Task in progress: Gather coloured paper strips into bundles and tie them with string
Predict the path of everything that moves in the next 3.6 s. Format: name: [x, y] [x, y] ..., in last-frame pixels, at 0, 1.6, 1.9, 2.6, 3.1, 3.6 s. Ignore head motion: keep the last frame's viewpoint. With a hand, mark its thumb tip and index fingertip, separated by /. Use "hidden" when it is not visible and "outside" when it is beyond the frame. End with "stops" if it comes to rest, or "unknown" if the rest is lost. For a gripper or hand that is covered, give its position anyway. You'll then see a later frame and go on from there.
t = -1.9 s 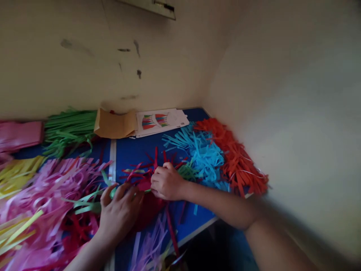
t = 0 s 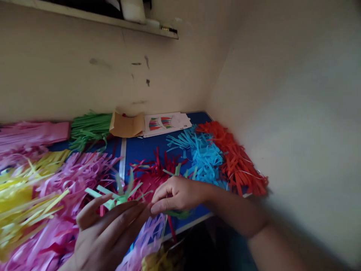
light green paper strip bundle: [141, 203] hidden [175, 267] outside outside outside
right hand: [149, 216]/[154, 220] [179, 175]/[177, 177] [175, 227]/[170, 227] [182, 243]/[180, 238] [188, 259]/[195, 248] [201, 262]/[205, 259]

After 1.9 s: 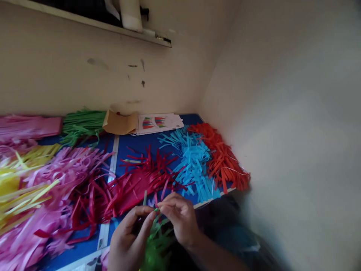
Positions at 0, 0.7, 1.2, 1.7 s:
light green paper strip bundle: [156, 241] [155, 252] [157, 257] [171, 255]
left hand: [157, 214]/[153, 215] [164, 222]/[161, 220] [168, 232]/[169, 228] [170, 230]/[177, 231]
right hand: [159, 208]/[155, 208] [164, 220]/[163, 218] [168, 232]/[176, 227] [179, 232]/[183, 232]

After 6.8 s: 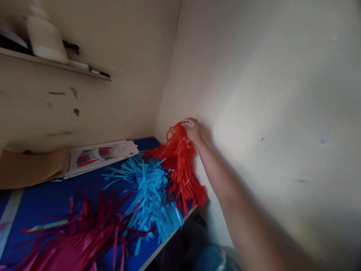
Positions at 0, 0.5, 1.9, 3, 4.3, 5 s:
orange paper strip bundle: [180, 147] [113, 161] outside outside outside outside
right hand: [183, 126]/[180, 125] [103, 155]/[99, 158] outside outside [69, 258]/[76, 248] [79, 267]/[75, 264]

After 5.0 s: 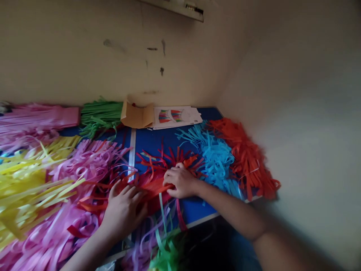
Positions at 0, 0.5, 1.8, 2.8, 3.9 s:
left hand: [144, 199]/[147, 195] [144, 195]/[144, 194] [144, 188]/[148, 190] [143, 185]/[141, 190] [142, 193]/[150, 188]
right hand: [168, 188]/[166, 186] [165, 187]/[165, 181] [162, 181]/[165, 183] [168, 177]/[172, 177] [165, 178]/[166, 181]

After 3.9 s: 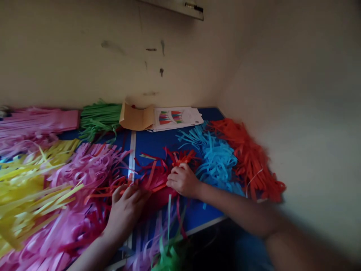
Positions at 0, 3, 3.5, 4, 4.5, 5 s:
orange paper strip bundle: [158, 187] [169, 238] outside outside outside outside
left hand: [143, 198]/[151, 193] [158, 223]/[162, 218] [183, 244]/[183, 243] [191, 256]/[183, 237] [193, 260]/[190, 250] [191, 261]/[198, 260]
right hand: [166, 182]/[167, 184] [203, 146]/[199, 146] [184, 237]/[183, 237] [192, 237]/[191, 238] [189, 242]/[191, 242] [198, 251]/[201, 254]

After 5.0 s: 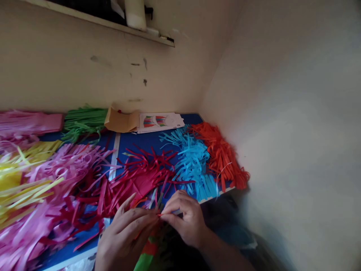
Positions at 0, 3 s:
short white string tie: [223, 170] [166, 202]
left hand: [152, 220]/[158, 221] [152, 214]/[149, 208]
right hand: [159, 215]/[162, 218] [171, 206]/[170, 211]

